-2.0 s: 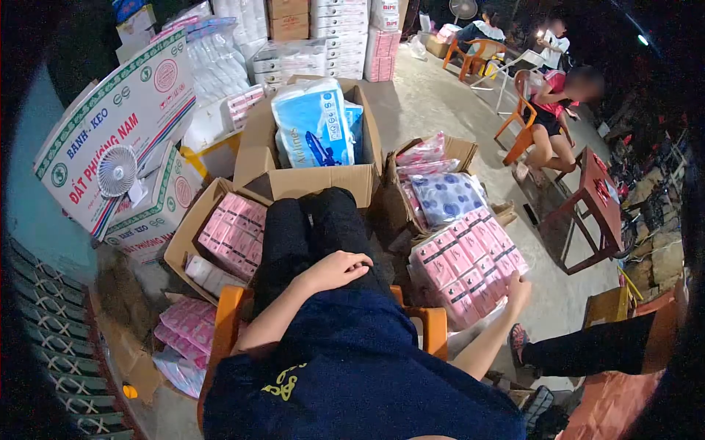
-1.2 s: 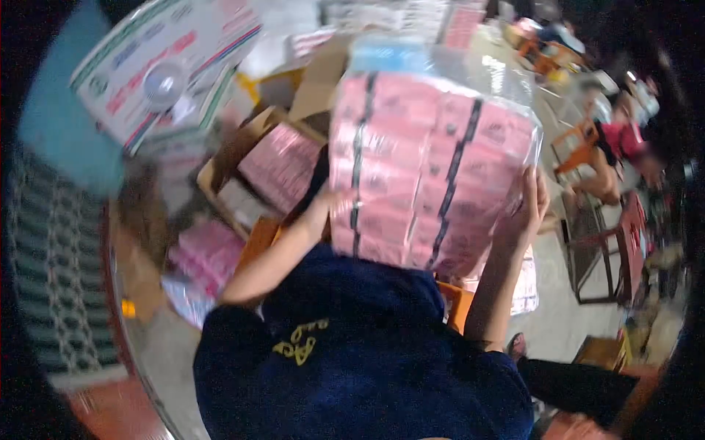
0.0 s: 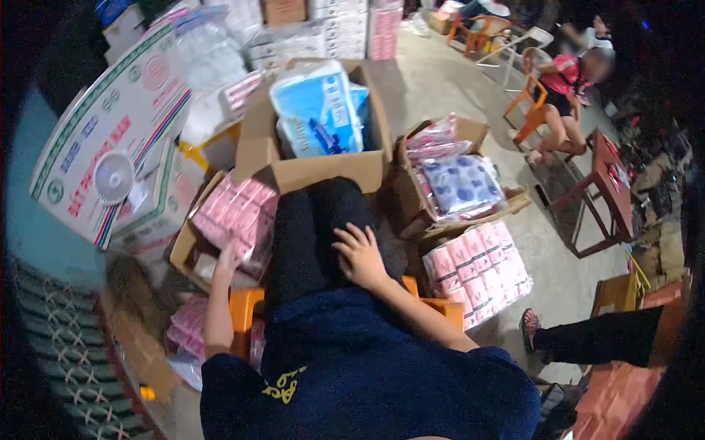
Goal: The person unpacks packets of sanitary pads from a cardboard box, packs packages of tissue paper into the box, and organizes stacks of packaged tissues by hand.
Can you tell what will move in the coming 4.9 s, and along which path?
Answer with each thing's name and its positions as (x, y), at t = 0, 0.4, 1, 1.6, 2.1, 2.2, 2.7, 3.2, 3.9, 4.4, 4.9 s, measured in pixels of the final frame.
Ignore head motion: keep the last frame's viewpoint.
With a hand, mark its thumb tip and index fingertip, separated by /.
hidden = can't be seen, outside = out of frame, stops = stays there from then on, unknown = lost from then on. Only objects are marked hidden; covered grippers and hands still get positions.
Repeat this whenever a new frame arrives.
pink tissue multipack: (477, 273) (477, 273) (475, 266) (482, 246) (382, 219) (356, 226) (189, 224) (227, 222) stops
left hand: (235, 238)/(233, 235) (238, 257)/(227, 244) (240, 264)/(228, 246) (245, 239)/(242, 228) (316, 254)/(322, 236) (291, 243)/(297, 237) (153, 254)/(157, 240) (207, 234)/(217, 229) (226, 238)/(225, 239) (169, 205)/(169, 186) outside
right hand: (344, 259)/(337, 244) (479, 210)/(496, 206) (523, 270)/(514, 285) (522, 226)/(517, 248) (482, 222)/(480, 248) (448, 210)/(442, 230) (356, 275)/(352, 269) (362, 272)/(355, 267) (420, 233)/(418, 220) (501, 291)/(498, 301) (501, 294)/(490, 312)

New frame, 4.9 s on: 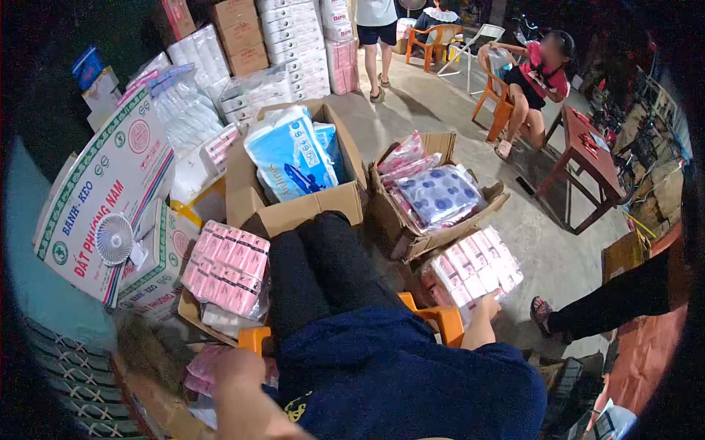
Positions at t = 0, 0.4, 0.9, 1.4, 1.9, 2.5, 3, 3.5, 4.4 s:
white and pink tissue multipack: (474, 272) (471, 267) (475, 251) (386, 213) (264, 291) (162, 326) (205, 314) (193, 301) (198, 314)
left hand: outside (391, 371)/(405, 373) (278, 277)/(289, 272) (255, 246)/(274, 240) (227, 301)/(238, 291) (146, 322)/(131, 314) (192, 306)/(196, 313) (159, 298)/(164, 293) (179, 319)/(181, 320)
right hand: (499, 288)/(493, 308) (498, 285)/(489, 287) (500, 243)/(492, 251) (453, 207)/(447, 207) (327, 233)/(317, 235) (338, 254)/(330, 260) (345, 249)/(334, 255) stops

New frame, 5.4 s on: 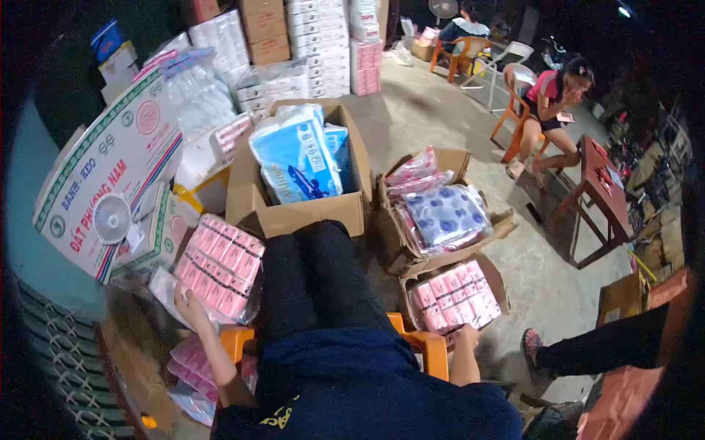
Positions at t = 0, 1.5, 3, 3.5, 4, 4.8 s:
pink tissue multipack: (454, 298) (285, 290) (207, 253) (209, 254) (208, 254) (240, 279)
pink tissue multipack: hidden hidden (445, 300) (445, 301) (445, 297) (395, 280)
left hand: (187, 290)/(180, 282) (216, 289)/(236, 271) (198, 281)/(179, 276) (197, 283)/(179, 276) (197, 283)/(179, 277) (298, 270)/(330, 269)
right hand: (465, 321)/(471, 334) (397, 230)/(392, 217) (458, 312)/(455, 315) (437, 331)/(432, 330) (449, 318)/(446, 318) (487, 294)/(484, 290)

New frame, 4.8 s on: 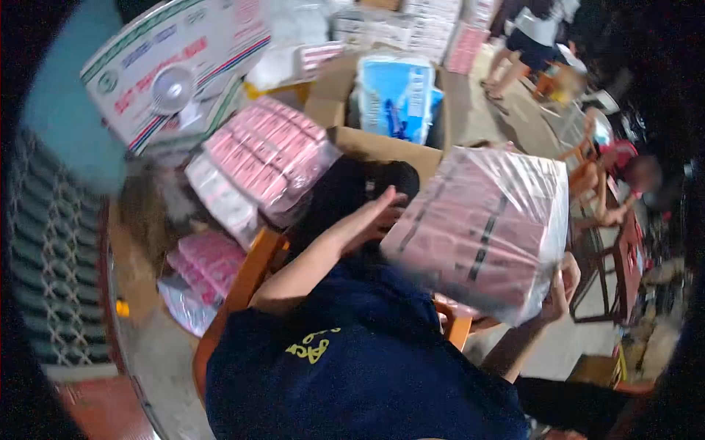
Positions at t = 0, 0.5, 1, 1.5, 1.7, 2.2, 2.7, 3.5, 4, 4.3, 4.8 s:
pink tissue multipack: (483, 231) (283, 114) (260, 133) (253, 143) (256, 145) (261, 147) (255, 150) (259, 148) (257, 135) stops
pink tissue multipack: hidden (458, 283) (458, 283) (462, 289) (459, 290) (462, 281) (469, 278) (474, 280) (532, 260) (545, 228) (436, 205)
left hand: (392, 187)/(413, 201) (188, 126)/(208, 114) (233, 145)/(217, 141) (223, 193)/(221, 189) (222, 195)/(221, 189) (231, 193)/(225, 187) (232, 199)/(219, 189) (221, 192)/(215, 189) (195, 213)/(195, 152) unknown
right hand: (555, 271)/(551, 268) (443, 193)/(432, 195) (454, 255)/(447, 257) (455, 306)/(447, 305) (447, 307)/(439, 304) (457, 293)/(450, 294) (468, 280)/(460, 279) (465, 301)/(463, 301) (550, 255)/(543, 266) (573, 237)/(565, 254) (451, 218)/(452, 226)

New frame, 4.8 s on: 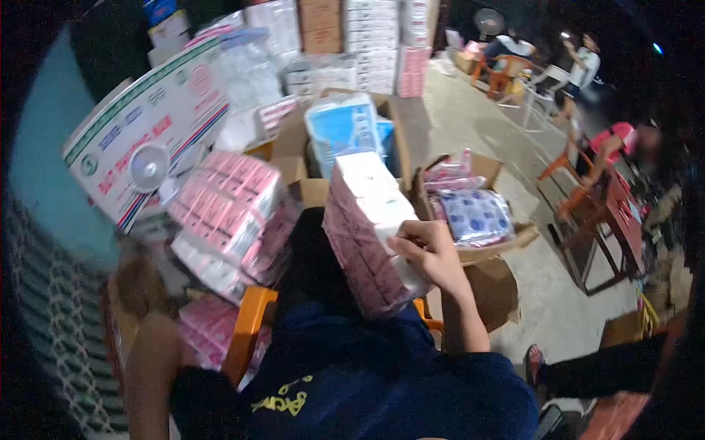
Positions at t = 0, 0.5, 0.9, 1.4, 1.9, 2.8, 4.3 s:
pink tissue multipack: (372, 233) (362, 238) (365, 234) (359, 220) (212, 144) (215, 184) (215, 184)
right hand: (394, 241)/(401, 247) (368, 255)/(378, 256) (394, 245)/(399, 250) (453, 249)/(456, 260) (437, 206)/(422, 209) (461, 231)/(461, 232) (485, 218)/(479, 232)

